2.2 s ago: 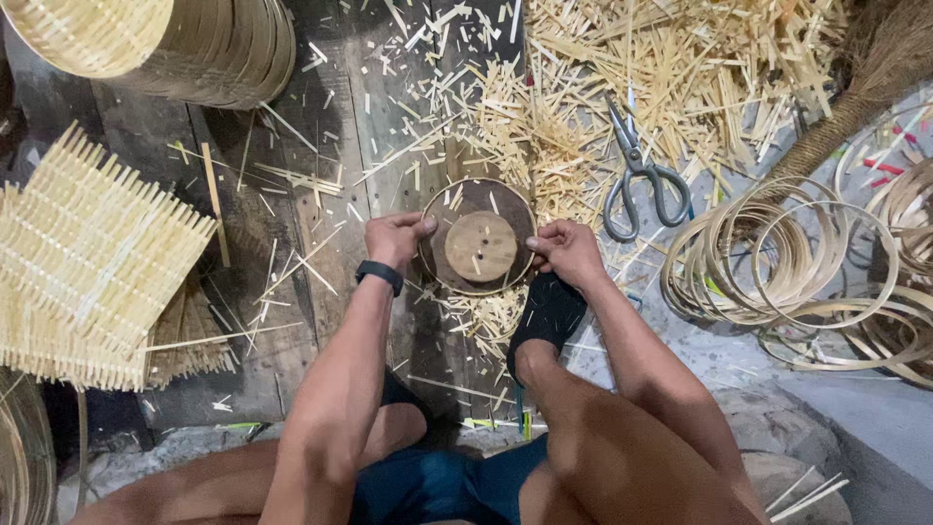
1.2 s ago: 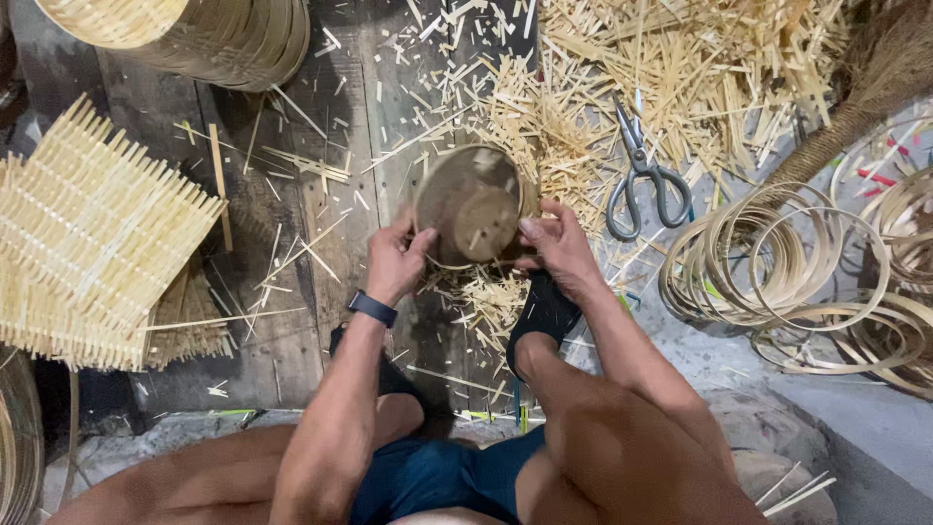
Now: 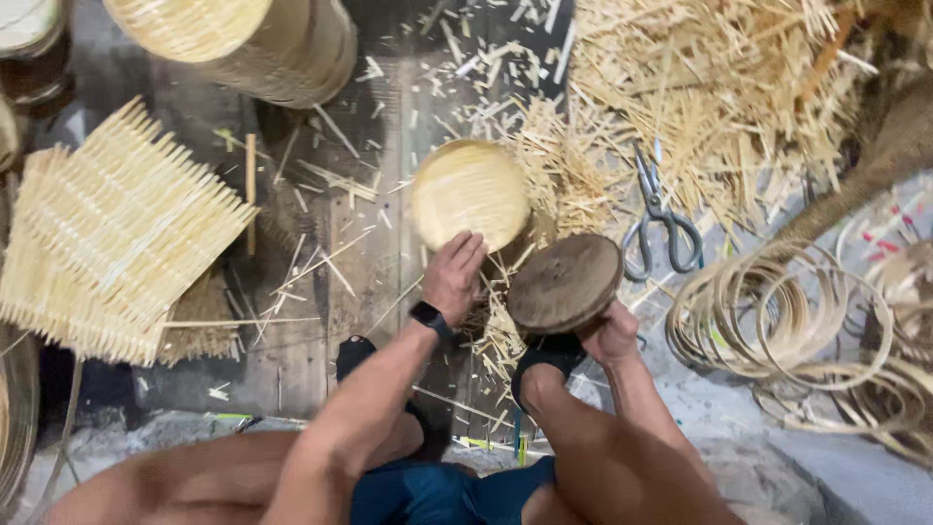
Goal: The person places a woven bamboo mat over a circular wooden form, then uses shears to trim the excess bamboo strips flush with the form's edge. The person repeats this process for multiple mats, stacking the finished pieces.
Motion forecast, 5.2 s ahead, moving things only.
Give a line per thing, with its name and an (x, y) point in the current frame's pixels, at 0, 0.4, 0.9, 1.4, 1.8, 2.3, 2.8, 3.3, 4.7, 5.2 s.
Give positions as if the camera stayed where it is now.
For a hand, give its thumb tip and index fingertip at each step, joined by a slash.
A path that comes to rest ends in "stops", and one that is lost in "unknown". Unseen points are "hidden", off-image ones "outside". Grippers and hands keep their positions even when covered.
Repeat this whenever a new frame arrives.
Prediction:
round wooden form: (566, 284) (541, 292) (541, 290) (536, 284) (508, 231) (491, 236) hidden hidden hidden hidden
round woven bamboo tray: (469, 197) outside outside outside outside outside outside outside outside outside
woven bamboo mat: (138, 211) (138, 211) (138, 211) (138, 211) (138, 211) (123, 208) (484, 247) (491, 222) stops
stack of round bamboo trays: (270, 47) (270, 47) (270, 47) (270, 47) (270, 47) (270, 47) (270, 47) (270, 47) (306, 47) (303, 51)
left hand: (468, 264)/(487, 239) (250, 56)/(272, 32) (229, 50)/(240, 36) (242, 49)/(252, 29) (253, 131)/(184, 62) (178, 242)/(173, 248) (463, 316)/(486, 292) (132, 12)/(177, 23) (172, 4)/(221, 13) outside/(226, 3)
right hand: (598, 304)/(574, 273) (572, 306)/(552, 277) (573, 297)/(552, 276) (567, 284)/(547, 268) (535, 234)/(527, 223) (532, 277)/(525, 274) (542, 258)/(540, 249) (482, 53)/(512, 78) outside outside

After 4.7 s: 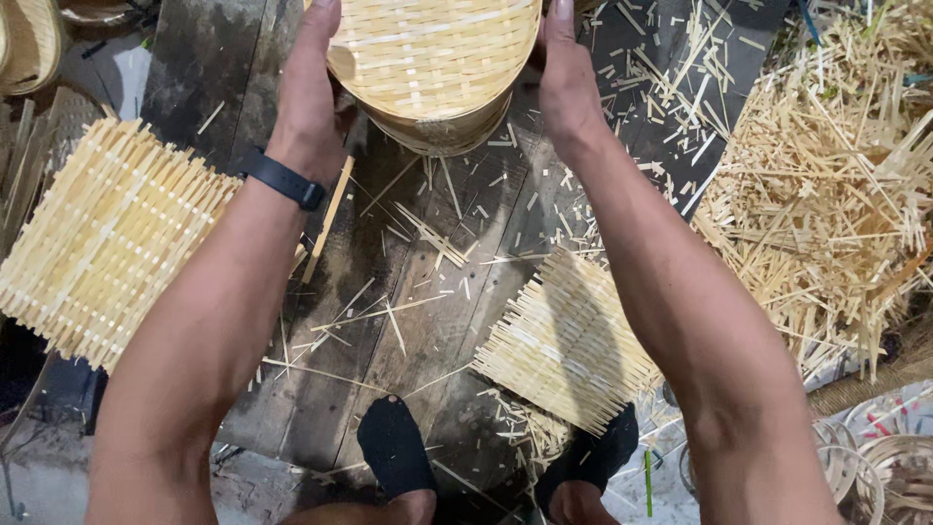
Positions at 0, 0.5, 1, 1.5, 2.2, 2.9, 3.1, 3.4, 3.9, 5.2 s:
round woven bamboo tray: (433, 41) (414, 33) (428, 56) stops
woven bamboo mat: (571, 341) (571, 341) (571, 341) (592, 349) (575, 344) (568, 332) (577, 356) stops
thin bamboo ring: (835, 502) (835, 502) (835, 502) (835, 502) (835, 502) (835, 502) (835, 502) (848, 509) outside (614, 403)
stack of round bamboo trays: (436, 88) (423, 85) (439, 119) stops
left hand: (324, 18)/(355, 22) (327, 10)/(365, 11) (298, 3)/(269, 14) (536, 318)/(496, 274) (508, 324)/(500, 314) (494, 312)/(480, 291) (478, 296)/(448, 266) (478, 292)/(446, 264) (652, 389)/(659, 397) (551, 341)/(552, 359)
right hand: (569, 3)/(505, 28) (550, 9)/(497, 21) (700, 148)/(674, 155) (633, 387)/(640, 378) (625, 366)/(626, 360) (622, 355)/(635, 342) (746, 413)/(778, 410) (787, 499)/(802, 501) outside (707, 418)/(684, 406)

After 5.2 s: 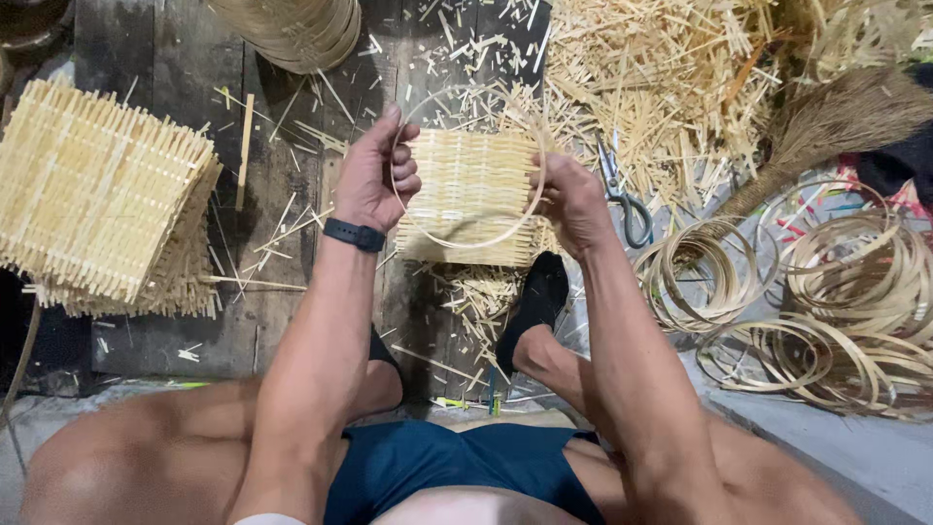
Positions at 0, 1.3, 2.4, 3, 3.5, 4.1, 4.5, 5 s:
woven bamboo mat: (466, 197) (466, 197) (483, 190) (465, 202) (467, 198) (479, 215) stops
thin bamboo ring: (468, 166) (467, 207) (470, 193) (465, 201) (468, 197) (482, 213) (480, 206) (475, 205)
metal shears: (617, 195) (617, 195) (617, 195) (617, 195) (617, 195) (612, 205) (616, 247) (640, 191)
left hand: (394, 118)/(403, 138) (414, 202)/(406, 193) (461, 148)/(462, 141) (461, 144)/(460, 148) (482, 172)/(469, 147) (451, 252)/(447, 222) (487, 237)/(466, 167) (493, 234)/(471, 167)
right hand: (551, 163)/(537, 168) (522, 203)/(528, 198) (436, 256)/(434, 201) (481, 149)/(481, 152) (575, 118)/(567, 119) (602, 246)/(631, 231) (620, 278)/(628, 270) (630, 194)/(645, 209)

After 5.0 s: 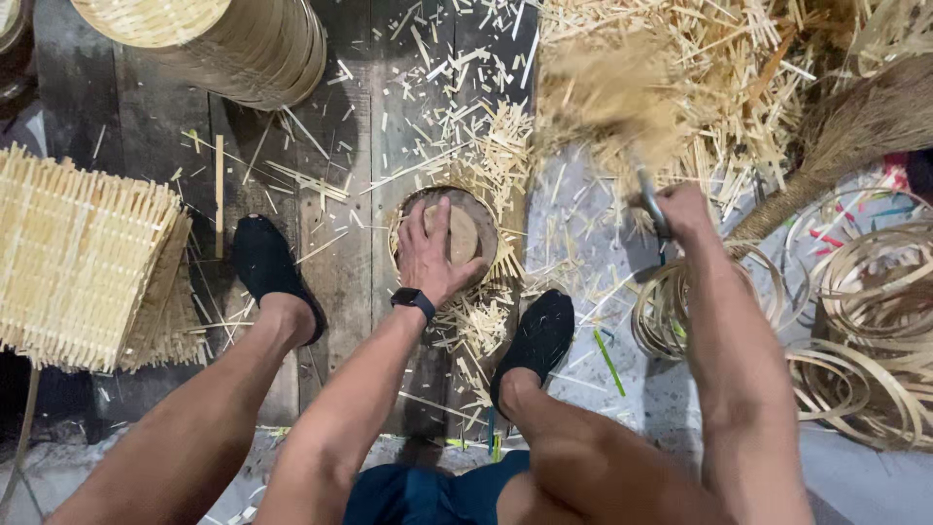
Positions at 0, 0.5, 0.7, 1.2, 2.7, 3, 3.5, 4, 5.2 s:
round wooden form: (449, 236) (458, 242) (454, 241) (455, 236) (468, 243) (462, 248) stops
metal shears: (647, 197) (597, 241) (551, 254) (562, 276) (532, 225) (543, 232) stops
left hand: (475, 263)/(443, 196) (470, 288)/(487, 227) (470, 282)/(463, 218) (489, 258)/(432, 203) (484, 285)/(475, 211) (465, 295)/(482, 223) (482, 285)/(459, 215) (461, 296)/(473, 232) (474, 283)/(472, 217)
right hand: (635, 202)/(653, 217) (579, 266)/(590, 275) (523, 265)/(525, 277) (550, 289)/(577, 274) (543, 254)/(574, 232) (565, 244)/(581, 233) (551, 251)/(578, 232) (558, 238)/(577, 226) (552, 252)/(573, 235)

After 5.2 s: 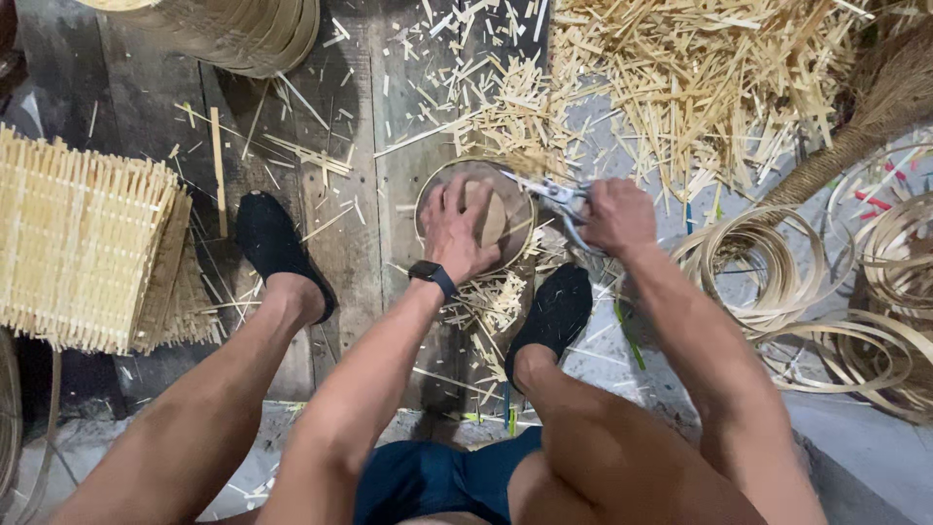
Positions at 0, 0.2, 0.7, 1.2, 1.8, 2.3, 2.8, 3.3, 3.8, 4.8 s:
round wooden form: (477, 216) (476, 216) (478, 220) (477, 211) (473, 213) (481, 220) (487, 228) (482, 222) (481, 224) (507, 218)
woven bamboo mat: (477, 216) (476, 216) (478, 220) (477, 211) (472, 214) (480, 220) (486, 228) (481, 222) (480, 224) (495, 207)
thin bamboo ring: (477, 216) (476, 216) (478, 220) (477, 211) (472, 214) (480, 220) (486, 228) (481, 222) (480, 224) (498, 210)
metal shears: (563, 197) (564, 194) (551, 193) (631, 188) (652, 182) (639, 140) (619, 150) stops
left hand: (493, 252)/(490, 181) (485, 259)/(500, 189) (496, 263)/(504, 191) (509, 235)/(481, 175) (459, 184)/(418, 161) (474, 195)/(441, 160) (499, 168)/(493, 161) (437, 153)/(433, 150) (435, 204)/(428, 202) (472, 225)/(467, 193)
right hand: (576, 218)/(598, 199) (577, 212)/(607, 193) (568, 220)/(598, 186) (611, 209)/(636, 213) (627, 199)/(635, 205) (607, 160)/(636, 173) (531, 214)/(536, 217) (534, 226)/(542, 224) (535, 231)/(534, 232) (495, 249)/(538, 193)

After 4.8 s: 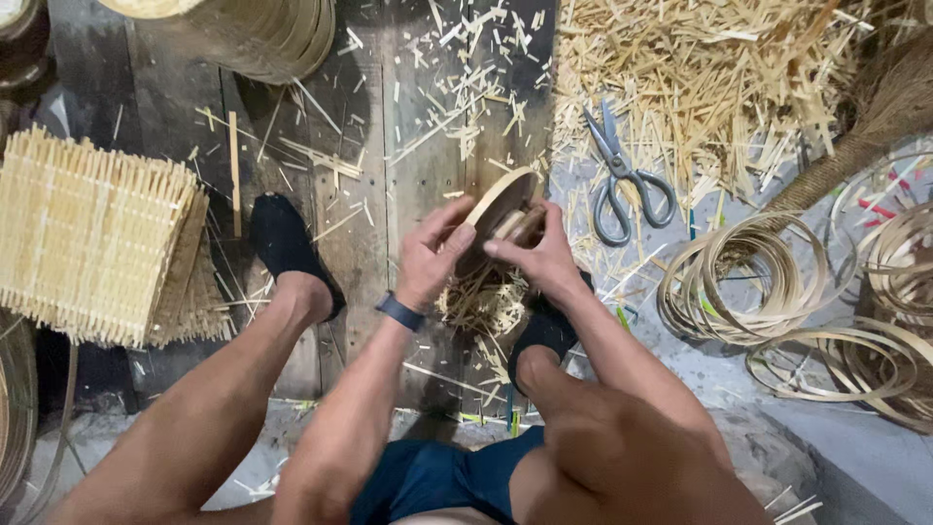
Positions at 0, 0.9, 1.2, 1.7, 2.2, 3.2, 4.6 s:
round wooden form: (503, 223) (618, 215) (616, 211) (617, 214) (618, 219) (468, 213) hidden
woven bamboo mat: (493, 213) (446, 192) (493, 156) outside outside outside hidden
woven bamboo mat: (90, 236) (90, 236) (90, 236) (90, 236) (90, 236) (90, 236) (486, 211)
thin bamboo ring: (496, 216) (449, 195) (493, 156) outside outside outside hidden
left hand: (468, 227)/(464, 198) (501, 223)/(472, 181) (465, 228)/(487, 209) (162, 1)/outside (188, 12)/outside (221, 199)/(165, 153) (431, 219)/(398, 205)
right hand: (491, 252)/(534, 199) (592, 218)/(655, 175) (591, 217)/(656, 174) (590, 221)/(653, 178) (594, 222)/(654, 178) (530, 240)/(530, 233) (522, 217)/(530, 196)

